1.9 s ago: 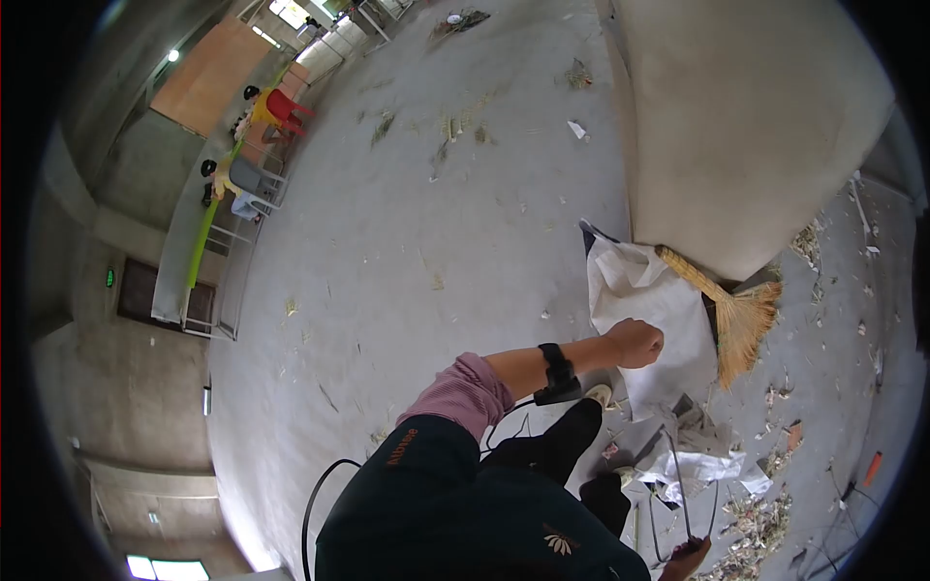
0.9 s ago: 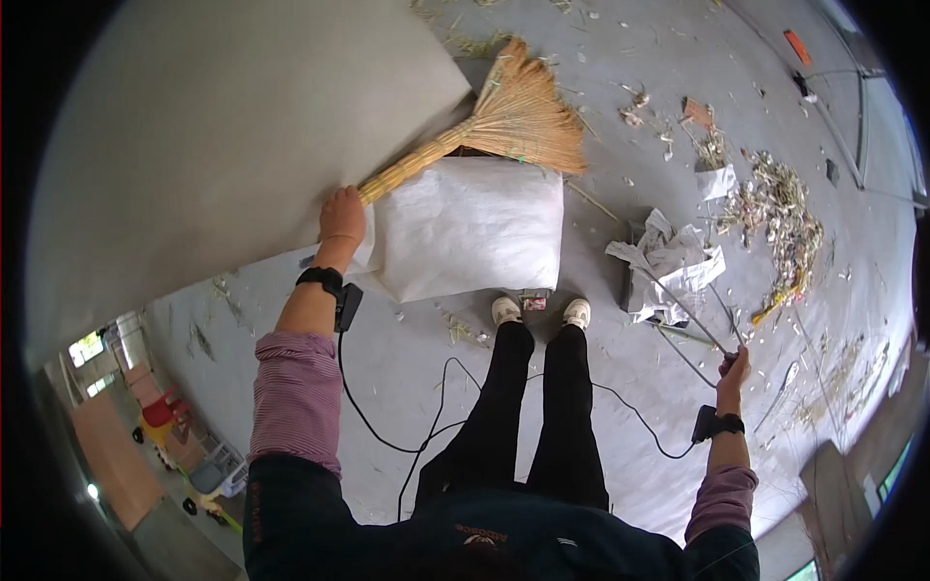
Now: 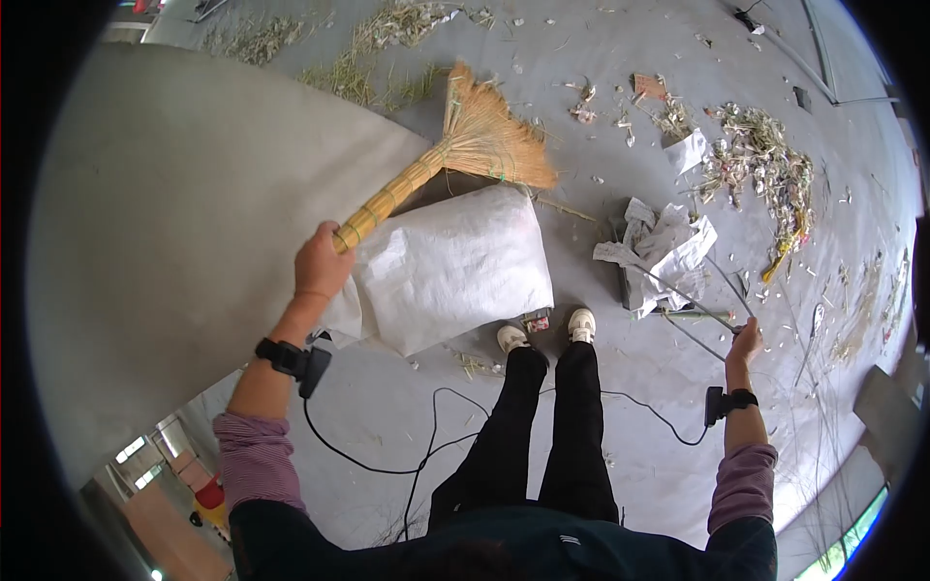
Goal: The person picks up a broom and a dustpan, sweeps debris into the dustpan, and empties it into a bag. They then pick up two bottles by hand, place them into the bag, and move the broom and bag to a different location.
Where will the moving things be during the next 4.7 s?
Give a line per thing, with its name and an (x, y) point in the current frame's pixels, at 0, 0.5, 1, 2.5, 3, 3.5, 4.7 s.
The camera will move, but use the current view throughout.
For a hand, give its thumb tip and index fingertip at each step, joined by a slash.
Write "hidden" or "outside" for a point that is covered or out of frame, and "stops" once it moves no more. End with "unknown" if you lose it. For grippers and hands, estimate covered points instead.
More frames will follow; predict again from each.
straw broom: (448, 150) (453, 101) (449, 98) (450, 84) stops
left hand: (345, 248)/(335, 231) (289, 85)/(296, 69) (301, 110)/(292, 88) unknown

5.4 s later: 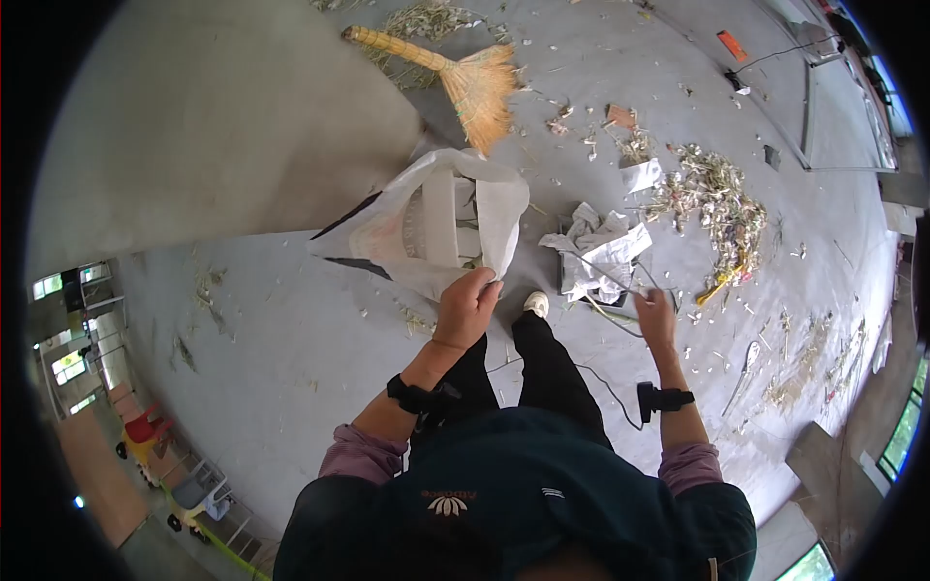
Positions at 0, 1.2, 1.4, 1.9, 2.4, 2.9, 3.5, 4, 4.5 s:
metal dustpan with long wire handle: (599, 264) (580, 297) (580, 297) (580, 297) (580, 297) (580, 297) (580, 297) (657, 272) (687, 290)
white woven sack: (443, 218) (443, 231) (427, 277) (443, 291) (454, 266) (420, 284) (517, 250) (517, 210) (516, 221)
crumpled white paper: (600, 250) (611, 247) (611, 247) (611, 247) (611, 247) (611, 247) (611, 247) (621, 254) (637, 267)
left hand: (499, 283)/(494, 278) (346, 242)/(346, 245) (343, 328)/(338, 325) (405, 275)/(395, 253) (395, 217)/(408, 217) (321, 227)/(323, 225) (478, 268)/(478, 262) (449, 235)/(456, 229) (457, 237)/(452, 238)
right hand: (634, 298)/(644, 292) (524, 188)/(525, 189) (443, 184)/(446, 185) (423, 273)/(425, 262) (499, 255)/(503, 254) (430, 179)/(428, 175) (629, 250)/(629, 244) (656, 296)/(647, 308) (691, 302)/(690, 318)

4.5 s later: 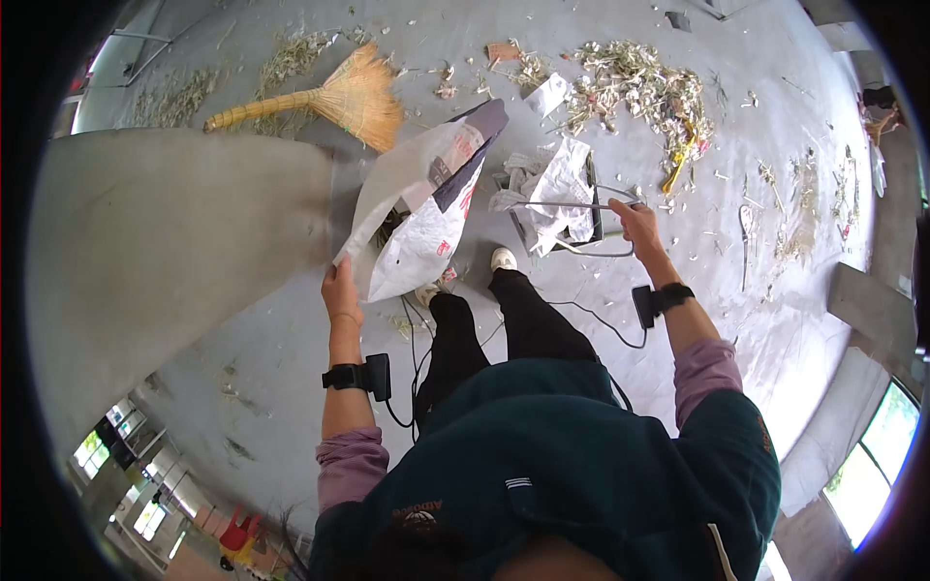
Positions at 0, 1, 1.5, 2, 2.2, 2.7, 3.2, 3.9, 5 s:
metal dustpan with long wire handle: (554, 203) (626, 247) (461, 269) (408, 332) (293, 312) (193, 350) (145, 426) (123, 408) (150, 474)
white woven sack: (421, 203) (434, 204) (385, 204) (390, 224) (359, 226) (339, 243) (333, 260) (333, 238) (364, 266)
crumpled white paper: (549, 192) (636, 181) (503, 228) (485, 227) (416, 216) (312, 262) (271, 306) (259, 291) (274, 321)
left hand: (345, 255)/(349, 254) (411, 208)/(417, 215) (406, 185)/(411, 187) (422, 221)/(428, 236) (381, 201)/(396, 214) (357, 225)/(374, 233) (355, 246)/(369, 245) (354, 253)/(348, 247) (367, 308)/(371, 301)
right hand: (613, 203)/(621, 219) (862, 385)/(852, 383) (787, 437)/(778, 424) (657, 433)/(670, 432) (542, 459)/(577, 449) (330, 475)/(389, 454) (255, 449)/(282, 423) (205, 364)/(225, 353) (201, 347)/(218, 316)

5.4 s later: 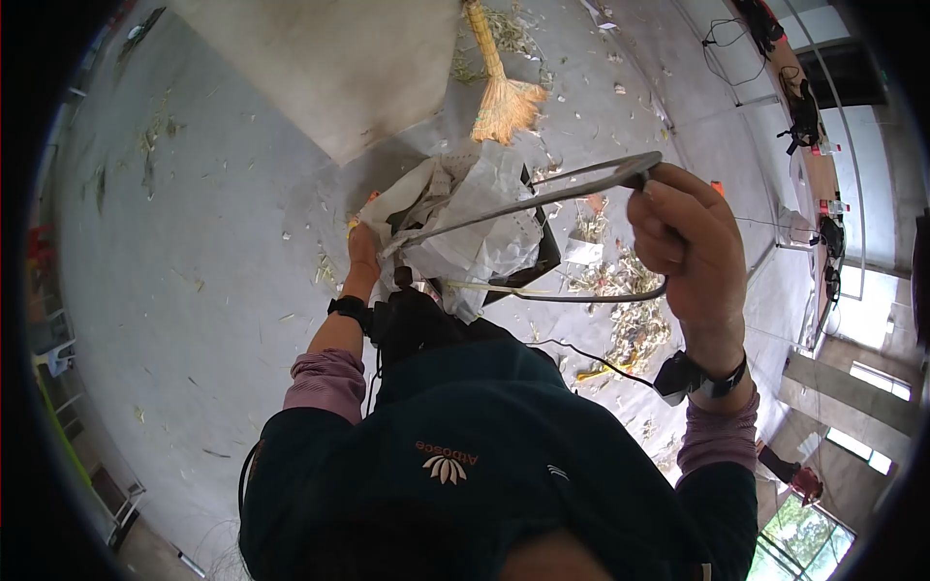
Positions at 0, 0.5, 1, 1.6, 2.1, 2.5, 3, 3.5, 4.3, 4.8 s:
metal dustpan with long wire handle: (491, 240) (495, 248) (440, 178) (433, 172) (459, 181) (478, 184) (490, 191) (489, 184) (479, 198) (472, 196)
white woven sack: (404, 206) (412, 210) (397, 176) (385, 168) (378, 166) (384, 183) (399, 187) (364, 188) hidden hidden
crumpled white paper: (472, 225) (468, 232) (352, 120) (371, 134) (401, 155) (415, 165) (436, 187) (423, 162) (420, 179) (423, 187)
left hand: (368, 221)/(374, 221) (393, 227)/(395, 221) (358, 178)/(369, 180) (345, 170)/(360, 177) (337, 163)/(352, 168) (348, 193)/(364, 183) (402, 211)/(404, 212) (368, 158)/(378, 153) (393, 188)/(387, 162) (432, 217)/(445, 193)
right hand: (661, 190)/(642, 200) (515, 153)/(495, 162) outside/(297, 4) outside (442, 206)/(443, 207) (463, 171)/(470, 186) (477, 206)/(486, 213) (475, 233)/(479, 237) (442, 227)/(442, 221) (435, 204)/(444, 210)

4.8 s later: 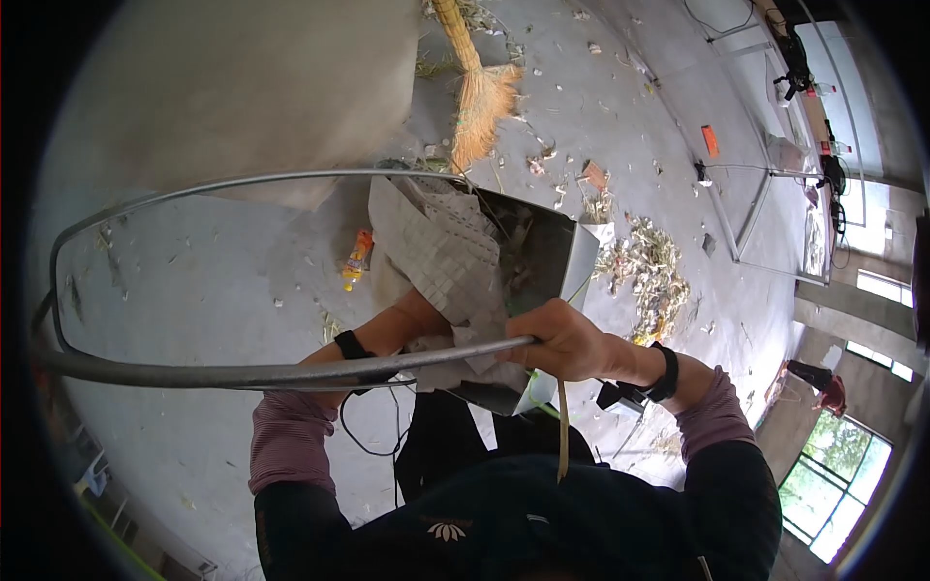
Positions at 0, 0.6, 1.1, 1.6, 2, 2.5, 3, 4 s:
metal dustpan with long wire handle: (520, 283) (643, 271) (682, 259) (602, 234) (570, 222) (549, 236) stops
white woven sack: hidden hidden (446, 258) (446, 258) (446, 258) (446, 258) (446, 258) (402, 227)
crumpled white paper: (443, 269) (426, 286) (405, 280) (403, 279) (402, 277) (415, 277) (433, 272) (424, 293)
left hand: (467, 308)/(473, 268) (437, 293)/(444, 270) (414, 283)/(418, 262) (401, 299)/(406, 277) (402, 303)/(410, 281) (413, 296)/(416, 274) (431, 293)/(429, 272) (383, 281)/(381, 262)
right hand: (504, 357)/(515, 354) (616, 301)/(627, 312) (642, 248)/(648, 265) (594, 200)/(595, 206) (586, 245)/(592, 252) (565, 329)/(563, 335) (445, 265)/(445, 219) (418, 313)/(401, 295)

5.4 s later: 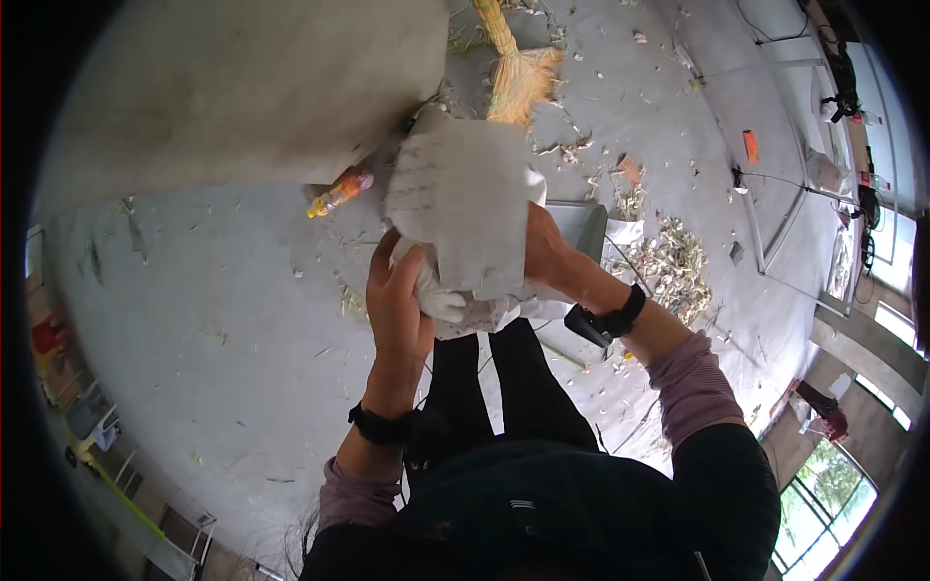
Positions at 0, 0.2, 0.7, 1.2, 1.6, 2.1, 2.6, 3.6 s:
white woven sack: (450, 283) (458, 245) (474, 203) (481, 201) (476, 199) (496, 242) (514, 271) (489, 249)
crumpled white paper: (462, 211) (450, 216) (491, 242) (509, 243) (506, 218) hidden hidden hidden
left hand: (414, 251)/(414, 226) (417, 237)/(410, 217) (443, 235)/(435, 212) (455, 234)/(442, 213) (501, 266)/(501, 240) (504, 310)/(500, 270) (584, 381)/(591, 346) (414, 273)/(414, 264)
right hand: (477, 261)/(459, 234) (450, 279)/(433, 248) (457, 249)/(457, 219) (533, 296)/(539, 273) (464, 260)/(465, 223) (477, 257)/(469, 223) (528, 305)/(514, 277) (576, 250)/(564, 230)

